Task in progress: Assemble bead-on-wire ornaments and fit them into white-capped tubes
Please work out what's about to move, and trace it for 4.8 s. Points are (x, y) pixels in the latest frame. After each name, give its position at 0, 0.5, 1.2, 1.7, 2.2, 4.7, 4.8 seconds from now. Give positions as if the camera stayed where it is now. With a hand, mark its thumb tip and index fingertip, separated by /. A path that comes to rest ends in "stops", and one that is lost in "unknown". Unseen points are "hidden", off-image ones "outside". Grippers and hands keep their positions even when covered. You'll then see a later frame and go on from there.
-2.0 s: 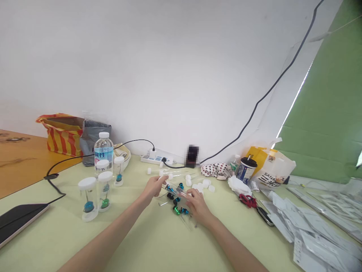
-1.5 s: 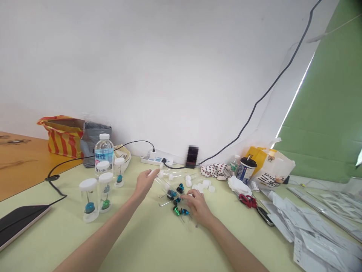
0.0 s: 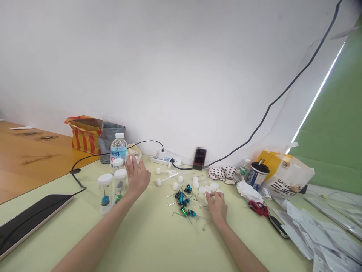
clear white-capped tube: (133, 161) (166, 170) (193, 193) (190, 194) (184, 192) hidden hidden
blue bead-on-wire ornament: (105, 200) (105, 200) (105, 200) (105, 200) (105, 200) (110, 199) (113, 198)
left hand: (147, 171)/(144, 159) (165, 178)/(170, 172) (186, 195)/(185, 187) (182, 184)/(178, 191) unknown
right hand: (209, 193)/(210, 198) (201, 195)/(203, 189) (203, 189)/(203, 196) (200, 198)/(197, 191) (197, 203)/(191, 194) (215, 196)/(213, 195) (215, 196)/(213, 195)

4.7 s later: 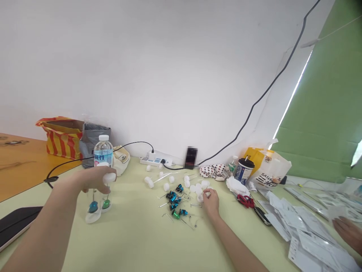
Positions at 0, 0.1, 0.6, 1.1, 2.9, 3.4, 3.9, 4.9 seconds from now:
clear white-capped tube: (107, 193) (109, 192) (172, 197) (177, 198) (177, 189) (175, 188) hidden hidden
clear white-capped tube: (93, 202) (97, 202) (147, 201) (147, 184) (145, 182) (145, 182) (145, 182) (156, 176)
white tube cap: (109, 178) (112, 178) (172, 190) (191, 196) (192, 194) (193, 196) (195, 200) (204, 190)
white tube cap: hidden hidden hidden (148, 172) (145, 170) (145, 170) (145, 170) (158, 173)
green bead-on-wire ornament: (106, 204) (107, 203) (141, 201) (168, 199) (167, 188) (176, 190) (183, 191) (194, 193)
blue bead-on-wire ornament: (93, 207) (97, 206) (147, 205) (145, 189) (145, 187) (145, 187) (145, 187) hidden
left hand: (114, 175)/(109, 168) (111, 191)/(116, 176) (168, 197)/(171, 192) (159, 175)/(155, 172) unknown
right hand: (206, 194)/(204, 193) (206, 194)/(204, 193) (181, 200)/(182, 188) (188, 194)/(188, 194) (190, 196)/(188, 189) (188, 198)/(185, 196) (192, 199)/(190, 194) (203, 191)/(203, 187)

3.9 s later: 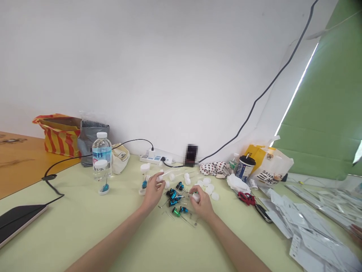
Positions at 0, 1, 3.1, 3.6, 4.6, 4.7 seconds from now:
clear white-capped tube: (144, 180) (156, 174) (172, 191) (151, 172) (123, 195) (123, 195)
white tube cap: (196, 197) (205, 188) hidden hidden hidden hidden
white tube cap: (145, 167) (158, 171) (188, 199) (193, 198) (205, 192) (206, 192)
green bead-on-wire ornament: (183, 188) (195, 190) stops
blue bead-on-wire ornament: (144, 184) hidden (171, 190) hidden hidden hidden
right hand: (193, 196)/(191, 191) (203, 189)/(203, 184) (185, 201)/(180, 195) (190, 196)/(187, 199) (205, 190)/(202, 189) (205, 190)/(202, 189)

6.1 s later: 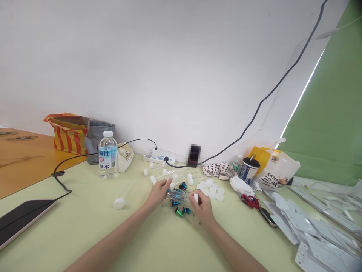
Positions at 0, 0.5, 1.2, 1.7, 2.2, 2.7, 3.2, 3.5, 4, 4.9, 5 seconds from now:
clear white-capped tube: (125, 194) (125, 194) (125, 194) (125, 194) (125, 194) (125, 194) (125, 194) (135, 199) (144, 180) (151, 185) (151, 185)
clear white-capped tube: (181, 195) (179, 184) (179, 193) (176, 187) (159, 168) (139, 174) (144, 174) stops
white tube cap: (196, 198) (193, 198) (189, 202) (189, 202) (191, 199) (205, 193) hidden hidden hidden hidden hidden
blue bead-on-wire ornament: (176, 195) (183, 188) (176, 190) (176, 185) (167, 200) (167, 200) (167, 200) (167, 200) (169, 196) (167, 194) (166, 194)
bunch of bead-on-wire ornaments: (180, 205) (180, 205) (180, 205) (180, 205) (180, 205) (180, 205) (180, 205) (180, 205) (182, 193) stops
left hand: (171, 179)/(168, 189) (176, 179)/(174, 175) (177, 179)/(169, 189) (176, 176)/(171, 184) (154, 163)/(151, 167) (140, 177)/(135, 177) (146, 201)/(150, 170) (137, 205)/(153, 174) (153, 186)/(160, 175) (172, 195)/(172, 193) (173, 194)/(171, 195)
right hand: (190, 196)/(190, 199) (189, 198)/(188, 192) (182, 207)/(182, 192) (183, 208)/(180, 194) (187, 203)/(185, 190) (198, 190)/(200, 194) (185, 201)/(186, 190) outside/(142, 244) (170, 222)/(164, 210) (187, 205)/(184, 199) (190, 204)/(185, 199)

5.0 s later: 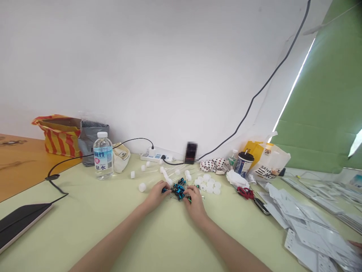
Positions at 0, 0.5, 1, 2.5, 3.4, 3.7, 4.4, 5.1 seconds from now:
blue bead-on-wire ornament: (165, 190) (159, 198) (157, 197) (169, 200) (170, 199) (172, 201) (171, 202) (170, 204)
left hand: (171, 191)/(169, 192) (169, 185)/(164, 193) (156, 205)/(166, 195) (171, 202)/(179, 197) (173, 203)/(179, 198) (174, 206)/(180, 203) (173, 207)/(174, 202) (173, 202)/(173, 202)
right hand: (188, 199)/(183, 195) (183, 201)/(180, 199) (172, 198)/(173, 200) (181, 195)/(182, 198) (177, 201)/(183, 206) (181, 207)/(178, 213) (174, 208)/(183, 209) (171, 207)/(178, 211)

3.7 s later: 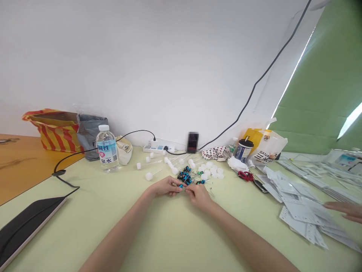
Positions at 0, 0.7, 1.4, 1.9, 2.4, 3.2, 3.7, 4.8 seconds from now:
blue bead-on-wire ornament: (182, 186) (182, 187) (181, 188) (182, 188) (182, 187) (171, 185) (158, 180) hidden
left hand: (183, 191)/(187, 188) (182, 191)/(182, 188) (181, 188)/(181, 188) (182, 187)/(181, 188) (182, 188)/(181, 188) (172, 183)/(173, 187) (164, 177)/(161, 185) (180, 180)/(180, 177)
right hand: (188, 192)/(186, 197) (183, 193)/(190, 193) (181, 192)/(187, 195) (183, 193)/(184, 195) (183, 191)/(183, 193) (182, 194)/(183, 194) (181, 194)/(183, 195) (184, 187)/(185, 193)

